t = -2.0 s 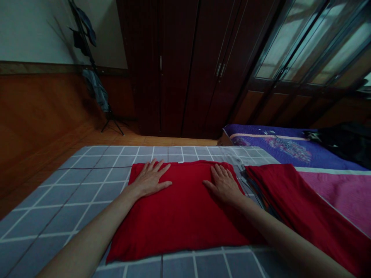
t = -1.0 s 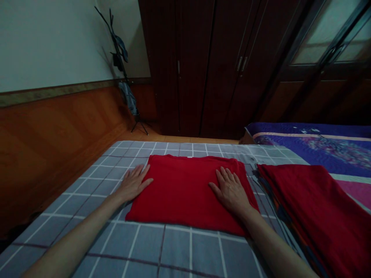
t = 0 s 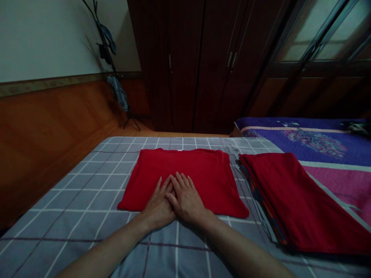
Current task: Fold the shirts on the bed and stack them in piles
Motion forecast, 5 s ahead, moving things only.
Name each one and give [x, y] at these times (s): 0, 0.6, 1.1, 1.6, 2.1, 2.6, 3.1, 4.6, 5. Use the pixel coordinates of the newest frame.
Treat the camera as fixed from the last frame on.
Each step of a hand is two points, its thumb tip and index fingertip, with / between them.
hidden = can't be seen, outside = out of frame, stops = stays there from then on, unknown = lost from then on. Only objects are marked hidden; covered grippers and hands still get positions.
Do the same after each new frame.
red T-shirt: [184, 178] [184, 178] [184, 178] [184, 178] [184, 178] [184, 178] [184, 178] [153, 168] [149, 172]
left hand: [181, 205]/[185, 182] [180, 206]/[178, 182] [179, 201]/[178, 180] [170, 171]/[170, 159] unknown
right hand: [169, 191]/[174, 174] [200, 188]/[207, 172] [181, 191]/[186, 175] [185, 174]/[191, 162] [205, 162]/[212, 152] [208, 187]/[213, 172] [225, 187]/[232, 176] [140, 172]/[139, 168] [129, 192]/[129, 182]

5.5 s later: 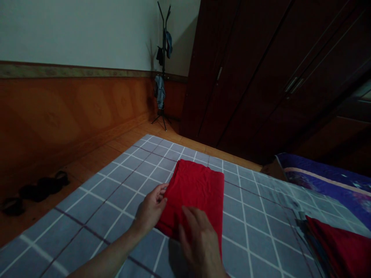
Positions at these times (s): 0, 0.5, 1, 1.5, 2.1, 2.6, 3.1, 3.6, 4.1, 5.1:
red T-shirt: [194, 197] [194, 197] [203, 207] [220, 244] stops
left hand: [167, 199]/[170, 186] [167, 207]/[163, 207] [188, 215]/[183, 207] outside [213, 208]/[213, 205] [254, 239]/[252, 214] [222, 189]/[220, 174] [201, 188]/[200, 173] [193, 209]/[195, 188] [192, 259]/[204, 231]
right hand: [186, 226]/[181, 212] [222, 233]/[225, 242] [233, 233]/[235, 214] outside/[259, 264] outside outside/[203, 243] outside/[201, 244] outside/[196, 252] outside/[199, 251] outside

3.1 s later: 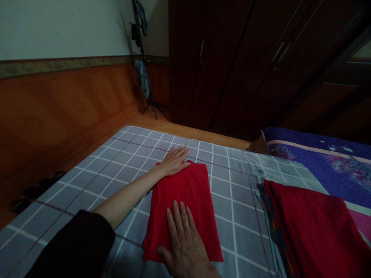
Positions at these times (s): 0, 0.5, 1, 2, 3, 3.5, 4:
red T-shirt: [184, 206] [184, 206] [184, 206] [184, 206] [177, 211] [181, 210] outside
left hand: [191, 166]/[191, 153] [172, 168]/[173, 155] [165, 186]/[167, 169] [158, 223]/[166, 201] [153, 213]/[149, 196] unknown
right hand: [161, 250]/[165, 211] [160, 254]/[159, 217] [163, 252]/[162, 216] [201, 270]/[214, 233] [211, 226]/[212, 211] [207, 226]/[208, 221] unknown

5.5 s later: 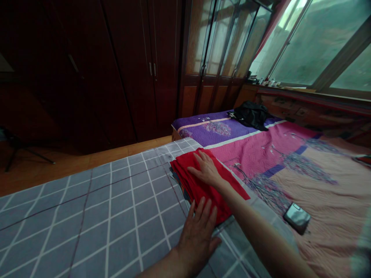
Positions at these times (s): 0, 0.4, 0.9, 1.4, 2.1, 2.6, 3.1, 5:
left hand: [222, 239]/[219, 210] [220, 241]/[215, 208] [220, 236]/[216, 205] [193, 172]/[187, 161] [207, 211]/[210, 192] [160, 250]/[162, 219] [87, 273]/[97, 251] unknown
right hand: [189, 168]/[194, 154] [178, 170]/[183, 156] [202, 164]/[207, 154] [211, 180]/[220, 169] [195, 165]/[199, 156] unknown

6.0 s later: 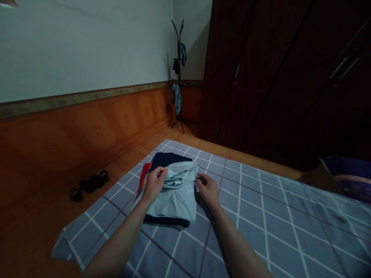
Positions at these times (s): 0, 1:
left hand: [167, 170]/[168, 174] [171, 182]/[174, 181]

